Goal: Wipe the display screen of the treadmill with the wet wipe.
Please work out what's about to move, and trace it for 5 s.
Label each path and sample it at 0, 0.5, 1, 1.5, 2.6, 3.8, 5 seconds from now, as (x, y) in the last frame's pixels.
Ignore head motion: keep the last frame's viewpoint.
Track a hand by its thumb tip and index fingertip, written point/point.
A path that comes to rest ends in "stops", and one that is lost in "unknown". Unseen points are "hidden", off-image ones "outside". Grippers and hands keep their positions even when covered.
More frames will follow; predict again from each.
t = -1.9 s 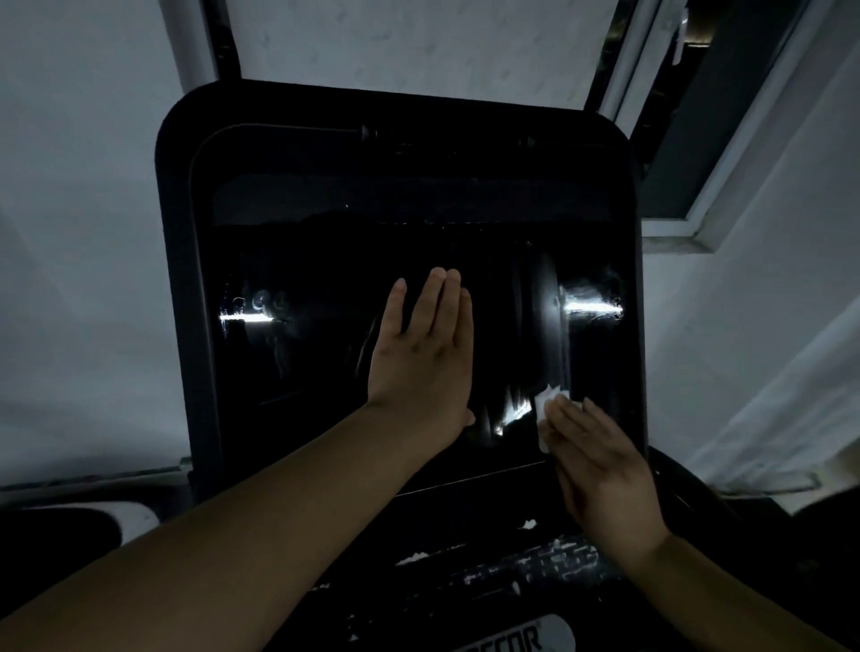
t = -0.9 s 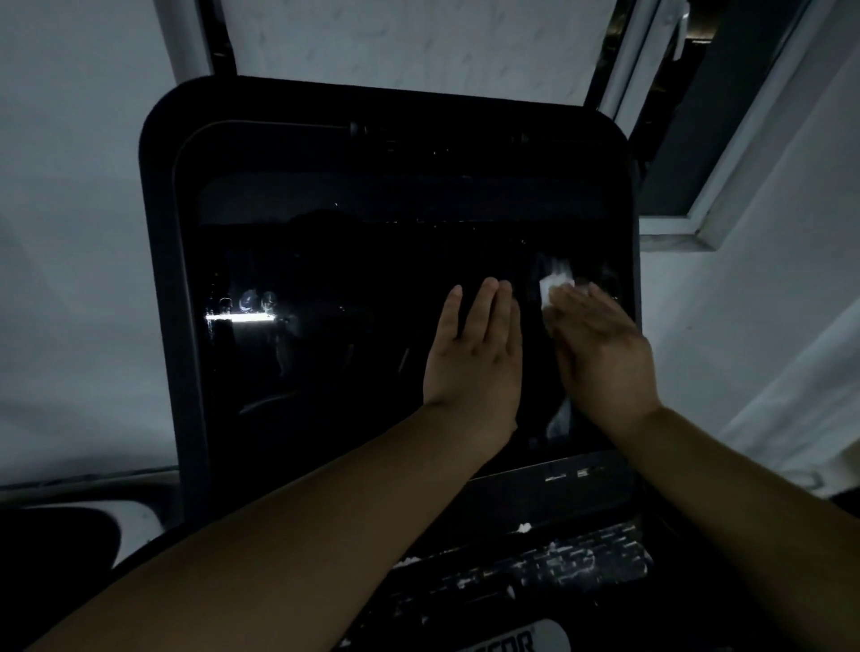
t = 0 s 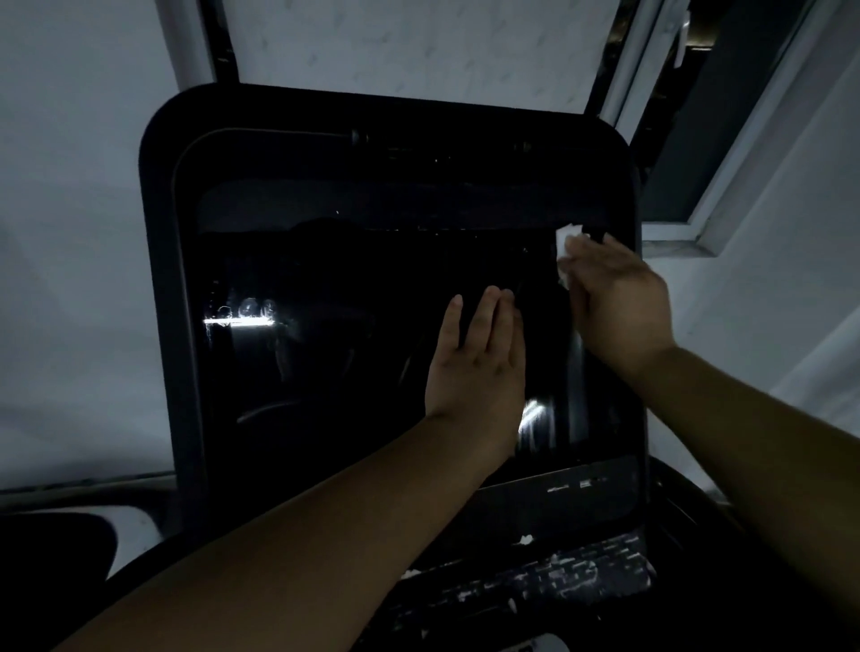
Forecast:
white wet wipe: (568, 246) (596, 425) (603, 254) (620, 411) (503, 389) (568, 334) (513, 239)
left hand: (510, 419)/(506, 300) (514, 411)/(511, 300) (514, 413)/(508, 301) (514, 413)/(509, 299) (484, 442)/(466, 310) (466, 441)/(449, 316) (464, 438)/(449, 311)
right hand: (582, 276)/(568, 263) (605, 462)/(592, 443) (619, 282)/(604, 269) (628, 442)/(615, 423) (511, 425)/(499, 407) (580, 380)/(571, 342) (515, 277)/(509, 258)

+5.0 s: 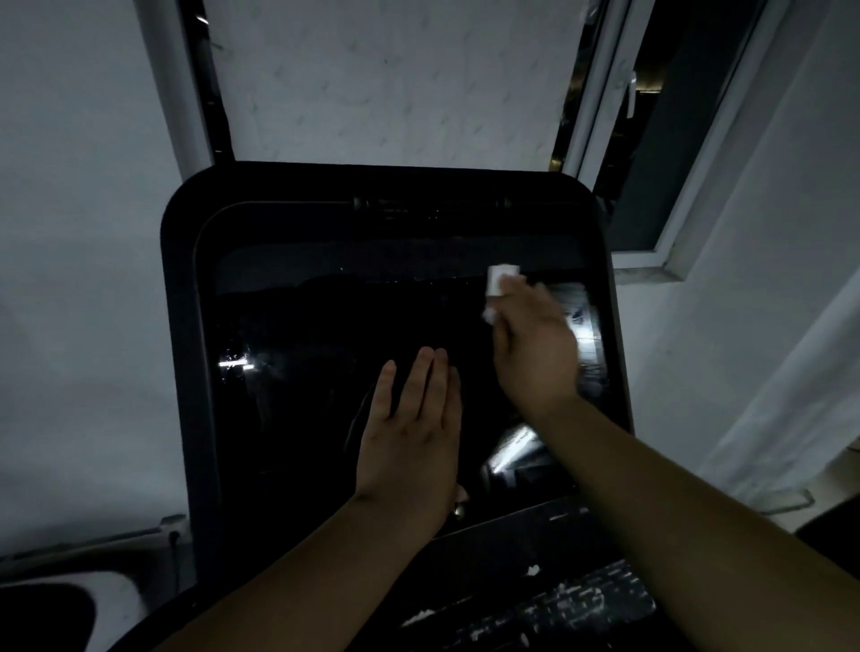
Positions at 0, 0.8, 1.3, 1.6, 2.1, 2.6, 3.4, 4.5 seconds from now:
white wet wipe: (500, 285) (478, 304) (467, 288) (468, 291) (342, 307) (332, 310) (289, 397) (415, 450)
left hand: (468, 473)/(448, 354) (471, 474)/(447, 355) (467, 474)/(448, 357) (466, 475)/(443, 354) (396, 499)/(373, 384) (394, 497)/(377, 397) (267, 601)/(229, 440) (287, 561)/(237, 422)
right hand: (505, 319)/(497, 301) (491, 337)/(481, 315) (478, 325)/(465, 305) (488, 326)/(468, 306) (358, 358)/(341, 331) (345, 359)/(327, 339) (299, 442)/(287, 422) (434, 496)/(412, 476)

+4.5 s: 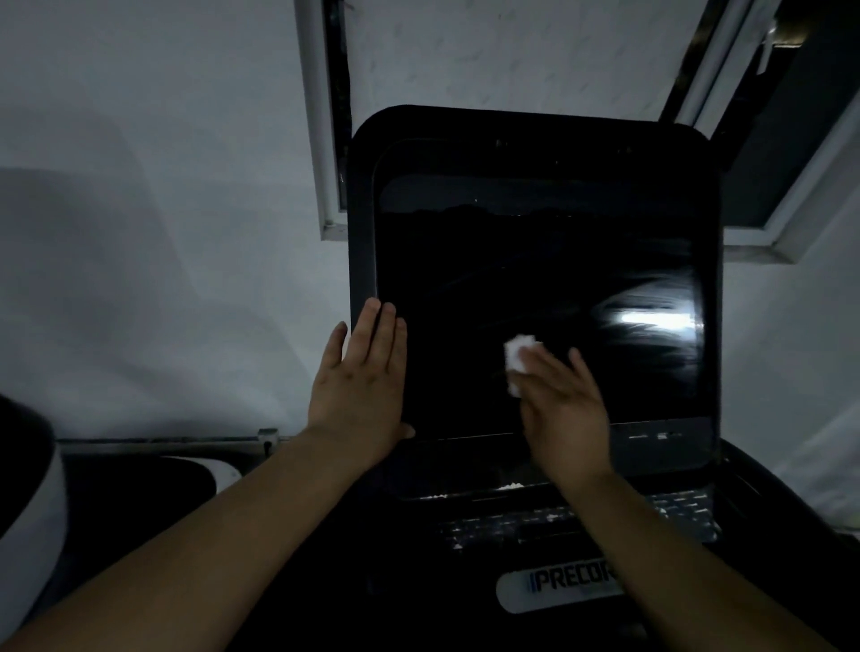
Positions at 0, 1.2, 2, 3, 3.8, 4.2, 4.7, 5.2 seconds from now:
white wet wipe: (520, 358) (566, 400) (553, 411) (694, 405) (600, 361) (640, 321) (712, 319) (818, 354)
left hand: (420, 420)/(395, 310) (429, 423)/(399, 315) (488, 457)/(474, 363) (562, 439)/(567, 354) (570, 401)/(570, 290) (576, 376)/(570, 254) (600, 384)/(588, 250) (622, 418)/(594, 270)
right hand: (534, 395)/(516, 378) (562, 440)/(552, 416) (553, 455)/(543, 428) (681, 436)/(677, 416) (616, 364)/(603, 351) (650, 319)/(648, 327) (734, 326)/(729, 333) (838, 360)/(841, 373)

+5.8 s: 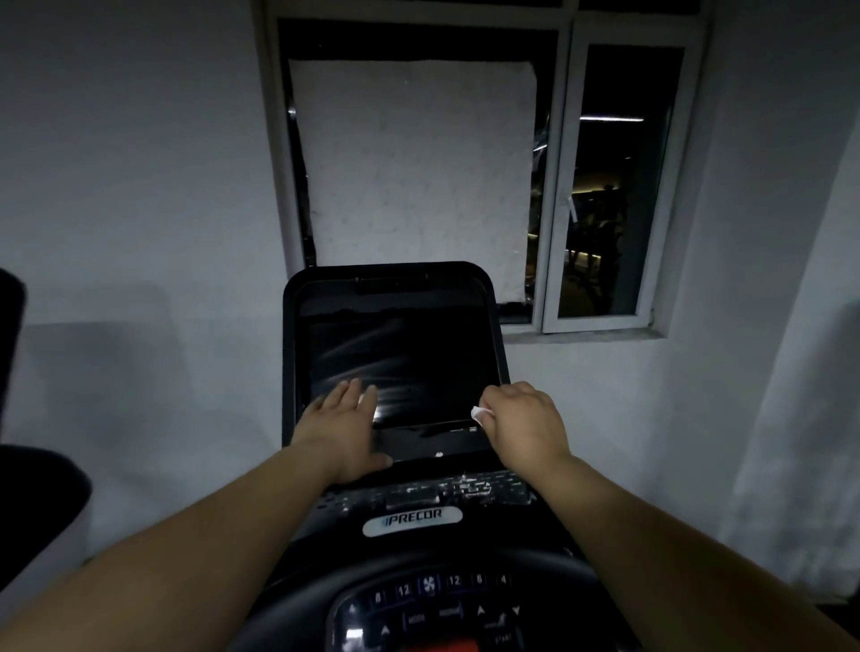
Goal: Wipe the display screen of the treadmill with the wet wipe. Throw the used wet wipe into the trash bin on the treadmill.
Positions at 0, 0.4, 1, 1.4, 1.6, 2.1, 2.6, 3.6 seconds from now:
white wet wipe: (480, 414) (497, 460) outside outside outside outside outside outside
left hand: (392, 455)/(373, 377) (380, 512)/(360, 412) outside/(372, 582) outside outside outside outside outside
right hand: (480, 411)/(489, 416) (497, 458)/(509, 465) outside outside outside outside outside outside

